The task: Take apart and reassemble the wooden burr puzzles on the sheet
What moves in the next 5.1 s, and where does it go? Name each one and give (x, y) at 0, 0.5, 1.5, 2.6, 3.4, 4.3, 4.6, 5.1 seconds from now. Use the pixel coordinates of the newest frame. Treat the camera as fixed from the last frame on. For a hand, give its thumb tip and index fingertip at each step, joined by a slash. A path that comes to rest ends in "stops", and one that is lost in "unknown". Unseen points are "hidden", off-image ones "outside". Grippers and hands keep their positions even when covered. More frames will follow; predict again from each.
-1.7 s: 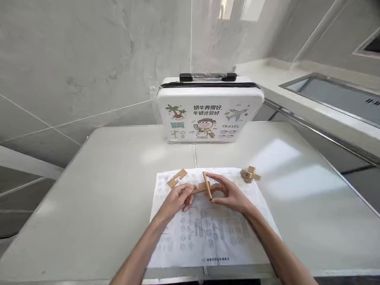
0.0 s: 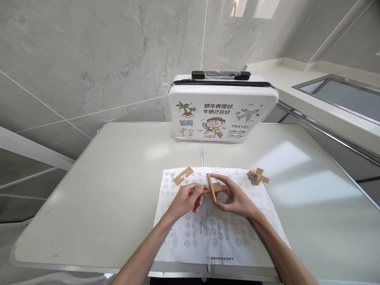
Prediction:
reddish-brown wooden cross puzzle: (212, 188) (212, 188) (212, 181) (208, 180) stops
flat notched wooden piece: (183, 175) (183, 175) (184, 174) (206, 177) (208, 178) (209, 178) (209, 178) (208, 175)
left hand: (205, 185)/(207, 196) (205, 186)/(206, 196) (184, 176)/(178, 176) (200, 181)/(201, 174) (203, 184)/(198, 182) (204, 184)/(199, 186) (203, 183)/(199, 185) (202, 181)/(198, 182)
right hand: (215, 204)/(211, 176) (215, 205)/(211, 176) (220, 182)/(217, 183) (215, 187)/(213, 186) (215, 188)/(213, 189) (215, 189)/(214, 193) (214, 190)/(213, 192) (214, 188)/(213, 190)

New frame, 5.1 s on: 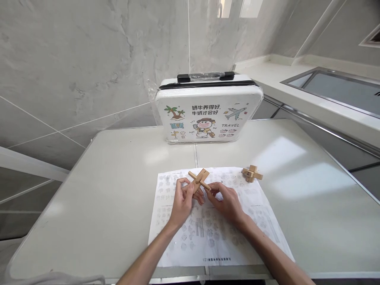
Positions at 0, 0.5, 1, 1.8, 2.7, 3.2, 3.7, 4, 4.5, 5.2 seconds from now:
reddish-brown wooden cross puzzle: (199, 180) (221, 169) (230, 168) (232, 167) stops
left hand: (195, 184)/(192, 185) (194, 184)/(192, 184) (196, 185)/(196, 186) (201, 188)/(202, 191) stops
right hand: (208, 190)/(208, 192) (226, 176)/(230, 180) (234, 173)/(238, 178) (238, 172)/(244, 171) (209, 193)/(212, 199) (208, 191)/(212, 197) (208, 190)/(213, 196) (208, 191)/(213, 196) (208, 190)/(213, 196) (246, 171)/(251, 188)

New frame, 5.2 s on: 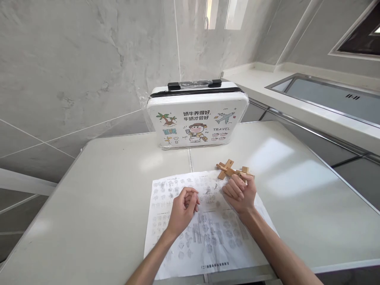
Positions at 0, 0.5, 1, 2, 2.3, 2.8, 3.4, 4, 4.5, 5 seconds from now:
light wooden block burr puzzle: (245, 173) (244, 173) (244, 172) (254, 174) (236, 182) (209, 198) (199, 190) (203, 201) (200, 196) (199, 194)
left hand: (198, 194)/(199, 197) (198, 194)/(199, 196) (198, 194)/(199, 196) (198, 194)/(200, 196) (199, 194)/(200, 197) (209, 209)/(204, 201) (193, 195)/(194, 190) (202, 209)/(205, 194) (206, 209)/(197, 185) (208, 207)/(195, 185)
right hand: (239, 174)/(245, 190) (245, 170)/(247, 187) (245, 170)/(247, 185) (244, 172)/(243, 180) (221, 183)/(218, 188) (207, 204)/(211, 208) (208, 197)/(199, 182) (206, 208)/(205, 189) (202, 202)/(205, 188) (201, 201)/(204, 187)

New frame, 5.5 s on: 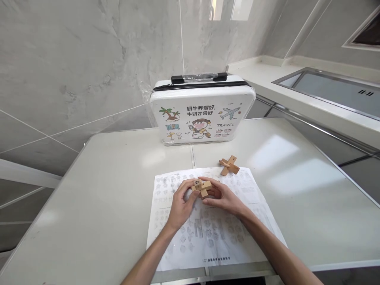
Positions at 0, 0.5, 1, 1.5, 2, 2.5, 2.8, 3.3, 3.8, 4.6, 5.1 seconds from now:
light wooden block burr puzzle: (201, 188) (199, 188) (194, 187) (195, 187) (200, 186) (200, 188) (199, 189) (197, 190) (198, 192) (202, 196) (201, 197)
left hand: (199, 189)/(201, 182) (194, 186)/(197, 182) (187, 181)/(191, 181) (190, 182)/(194, 184) (203, 194)/(200, 181) (203, 192)/(197, 184) (200, 190)/(195, 184) (196, 187)/(188, 193) (191, 186)/(187, 178) (199, 207)/(201, 185) (208, 211)/(202, 183)
right hand: (204, 203)/(199, 178) (201, 202)/(200, 182) (200, 202)/(197, 183) (200, 201)/(199, 182) (207, 187)/(205, 184) (206, 194)/(207, 190) (205, 197)/(208, 192) (209, 196)/(213, 195) (210, 182)/(209, 191) (206, 184)/(205, 186) (207, 185)/(203, 187)

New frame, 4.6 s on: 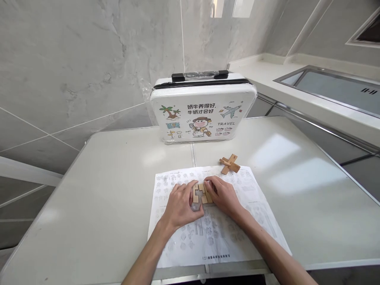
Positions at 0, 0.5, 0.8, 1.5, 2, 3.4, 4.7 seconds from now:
reddish-brown wooden cross puzzle: (230, 165) (230, 165) (230, 165) (230, 165) (230, 165) (230, 165) (203, 197)
light wooden block burr puzzle: (202, 194) (201, 195) (200, 195) (196, 194) (167, 178) (158, 177) (158, 177)
left hand: (200, 206)/(201, 184) (208, 210)/(202, 181) (206, 204)/(202, 184) (205, 203)/(201, 182) (176, 180)/(166, 167) (195, 194)/(197, 197) (209, 213)/(201, 183)
right hand: (207, 183)/(205, 184) (207, 184)/(204, 185) (206, 186)/(202, 187) (206, 187)/(202, 185) (208, 186)/(203, 185) (239, 163)/(233, 169) (209, 201)/(220, 212)

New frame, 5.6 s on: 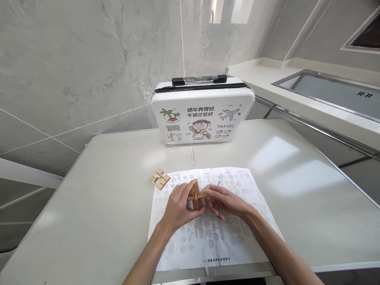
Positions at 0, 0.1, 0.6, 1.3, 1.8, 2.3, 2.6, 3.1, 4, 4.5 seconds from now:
reddish-brown wooden cross puzzle: (197, 197) (197, 196) (197, 195) (197, 195) (200, 190) (214, 174) (212, 177) (207, 184) (209, 196) (207, 196)
flat notched wooden piece: hidden hidden (198, 195) (198, 196) (184, 188) (187, 185) (190, 189) stops
left hand: (205, 206)/(199, 182) (206, 207)/(198, 182) (205, 208)/(196, 181) (208, 209)/(194, 179) (196, 197)/(176, 172) (196, 193)/(182, 173) (198, 198)/(188, 179) (200, 195)/(195, 185) (193, 189)/(198, 196) (193, 187)/(196, 195)
right hand: (206, 190)/(204, 199) (206, 191)/(202, 192) (205, 190)/(205, 194) (206, 190)/(204, 195) (208, 185)/(210, 192) (224, 170)/(224, 181) (222, 171)/(223, 182) (216, 176)/(218, 186) (216, 192)/(209, 191) (213, 199)/(206, 191)

